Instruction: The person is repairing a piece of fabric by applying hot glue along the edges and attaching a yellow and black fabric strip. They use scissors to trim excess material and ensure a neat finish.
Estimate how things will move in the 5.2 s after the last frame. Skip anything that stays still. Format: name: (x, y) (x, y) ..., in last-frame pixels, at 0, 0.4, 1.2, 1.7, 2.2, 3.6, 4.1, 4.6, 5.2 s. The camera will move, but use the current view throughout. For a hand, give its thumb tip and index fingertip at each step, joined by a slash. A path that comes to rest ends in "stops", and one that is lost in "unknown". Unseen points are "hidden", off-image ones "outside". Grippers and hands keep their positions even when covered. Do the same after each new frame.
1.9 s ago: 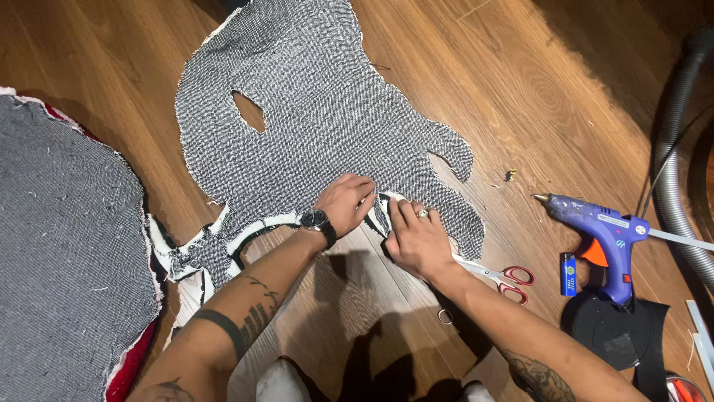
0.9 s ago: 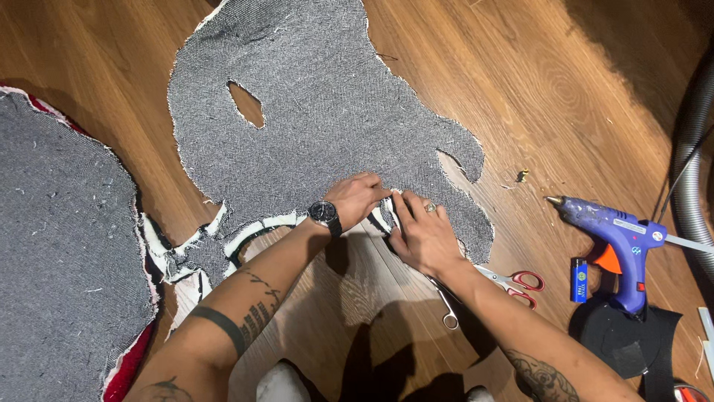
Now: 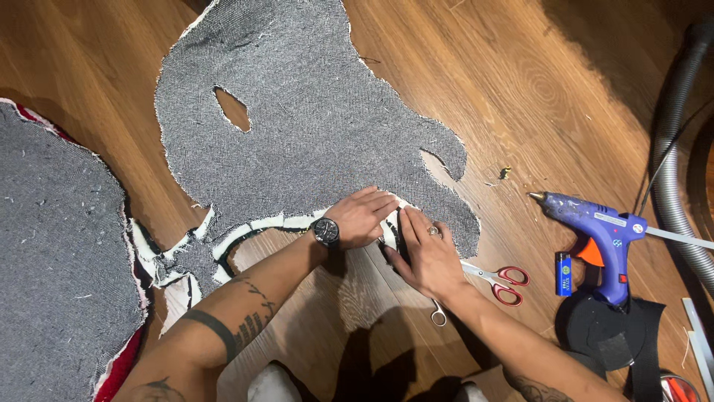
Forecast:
left hand: (379, 225)/(396, 204) (386, 233)/(403, 205) (413, 228)/(406, 221) (413, 222)/(418, 220) (419, 225)/(413, 224) (418, 234)/(418, 226) (420, 218)/(422, 213) (424, 206)/(425, 200) (421, 236)/(424, 218)
right hand: (385, 252)/(400, 212) (423, 253)/(441, 216) (432, 232)/(430, 230) (420, 237)/(423, 224) (426, 227)/(425, 221) (437, 237)/(432, 227) (452, 212)/(446, 200) (443, 210)/(439, 191) (432, 246)/(429, 221)

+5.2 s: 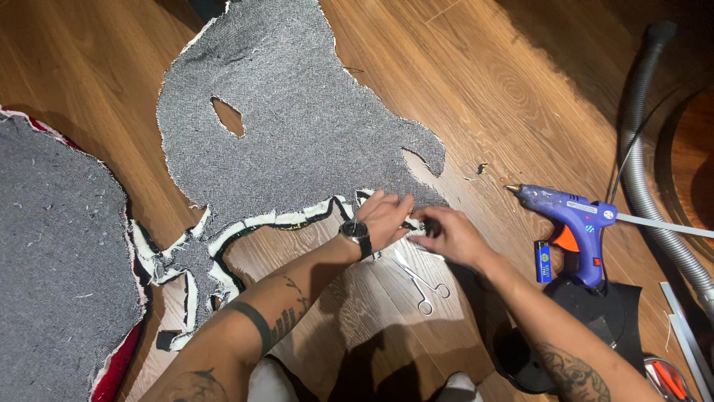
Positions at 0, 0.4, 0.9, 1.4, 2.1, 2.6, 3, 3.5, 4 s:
blue hot glue gun: (578, 217) (578, 217) (578, 217) (578, 217) (578, 217) (578, 217) (578, 217) (577, 216) (601, 213)
left hand: (404, 232)/(406, 214) (393, 234)/(402, 218) (398, 227)/(400, 230) (393, 239)/(400, 228) (392, 240)/(402, 223) (402, 241)/(403, 224) (406, 229)/(394, 236) (408, 235)/(403, 223) (424, 233)/(405, 228)
right hand: (414, 239)/(411, 217) (409, 230)/(410, 217) (408, 228)/(409, 210) (407, 229)/(410, 215) (410, 228)/(411, 216) (414, 230)/(418, 216) (613, 225)/(607, 227) (573, 225)/(579, 238) (597, 222)/(593, 234)

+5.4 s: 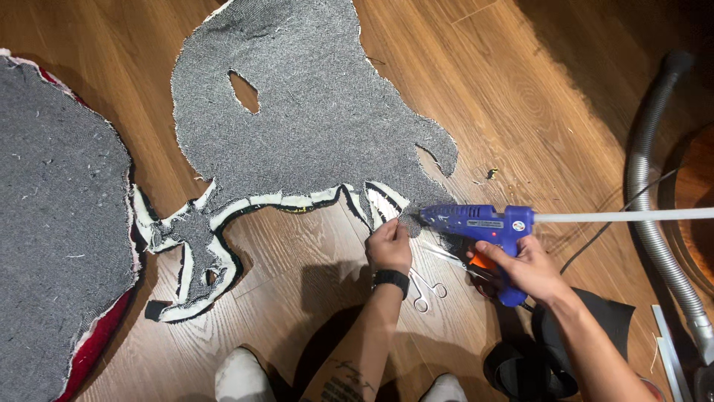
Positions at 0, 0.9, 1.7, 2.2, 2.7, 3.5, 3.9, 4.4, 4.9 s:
blue hot glue gun: (491, 228) (478, 226) (477, 229) (480, 234) (488, 239) (486, 232) (527, 231) (607, 234) (586, 232)
right hand: (466, 241)/(472, 252) (464, 240)/(464, 243) (461, 248)/(461, 250) (463, 251)/(464, 256) (467, 254)/(468, 257) (462, 246)/(468, 251) (507, 230)/(516, 245) (618, 228)/(605, 247) (596, 226)/(588, 250)

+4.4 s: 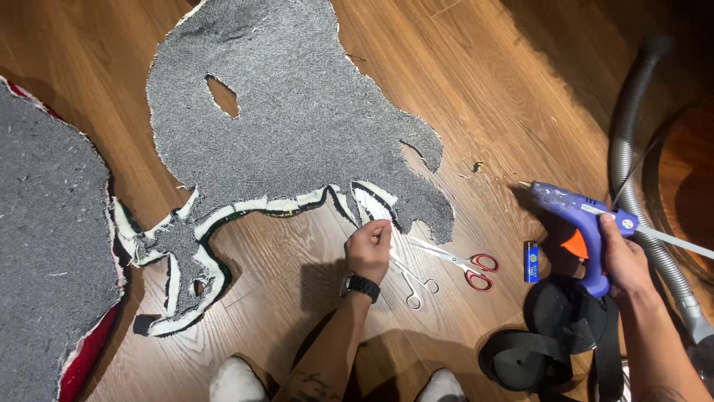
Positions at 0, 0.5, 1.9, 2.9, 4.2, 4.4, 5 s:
blue hot glue gun: (592, 220) (572, 220) stops
left hand: (387, 227)/(390, 222) (394, 229)/(390, 227) (383, 235)/(399, 217) (391, 235)/(405, 210) (405, 217)/(403, 219) (405, 218)/(404, 221) (403, 211)/(398, 215)
right hand: (603, 214)/(592, 233) (582, 213)/(576, 237) (384, 268)/(388, 244) (401, 253)/(411, 219) (405, 222)/(416, 215) stops

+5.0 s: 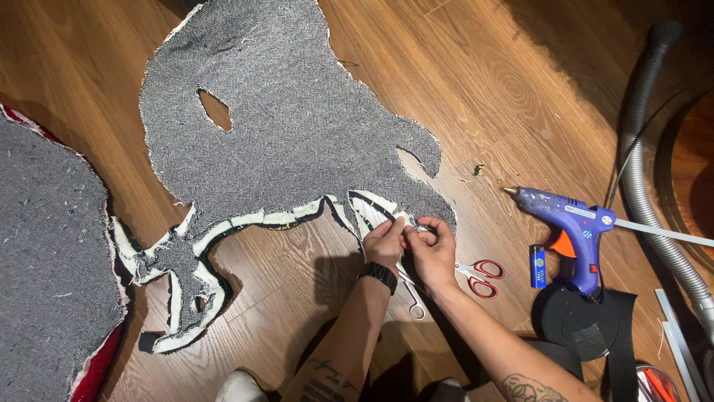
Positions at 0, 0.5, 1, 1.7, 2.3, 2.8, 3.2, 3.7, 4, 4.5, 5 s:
left hand: (403, 218)/(399, 221) (403, 216)/(397, 220) (407, 215)/(399, 220) (407, 210)/(396, 219) (402, 215)/(398, 222) (404, 210)/(392, 219) (403, 210)/(390, 220) (404, 221)/(388, 227) (402, 224)/(390, 226) (405, 226)/(388, 221) (392, 234)/(392, 233)
right hand: (406, 226)/(417, 220) (408, 223)/(421, 218) (409, 225)/(424, 219) (410, 225)/(425, 220) (406, 222)/(426, 220) (408, 227)/(427, 220) (404, 240)/(425, 224) (404, 248)/(425, 226) (405, 236)/(421, 226) (410, 240)/(419, 232) (415, 237)/(418, 226)

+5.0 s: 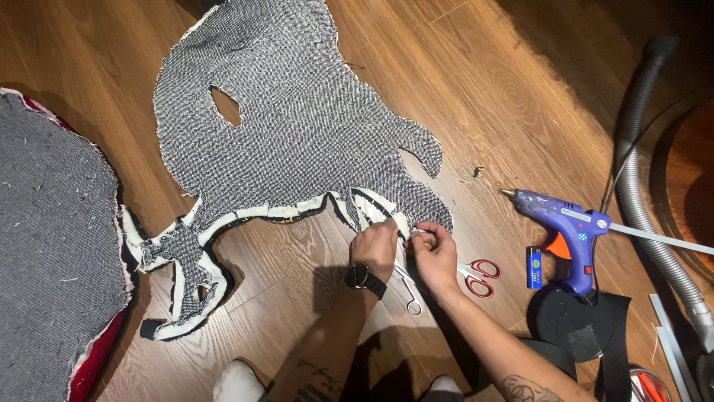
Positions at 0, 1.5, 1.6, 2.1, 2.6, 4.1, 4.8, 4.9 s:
small silver scissors: (404, 277) (404, 277) (404, 277) (404, 277) (404, 277) (403, 279) (450, 282) (447, 277)
left hand: (394, 233)/(393, 232) (403, 229)/(411, 208) (405, 215)/(411, 198) (410, 194)/(410, 180) (410, 200)/(411, 189) (406, 224)/(390, 238) (410, 221)/(387, 217) (410, 220)/(386, 215)
right hand: (415, 237)/(419, 227) (421, 237)/(422, 213) (422, 232)/(425, 209) (429, 212)/(429, 189) (420, 198)/(419, 179) (422, 315)/(426, 285) (450, 313)/(453, 305) (448, 305)/(453, 308)

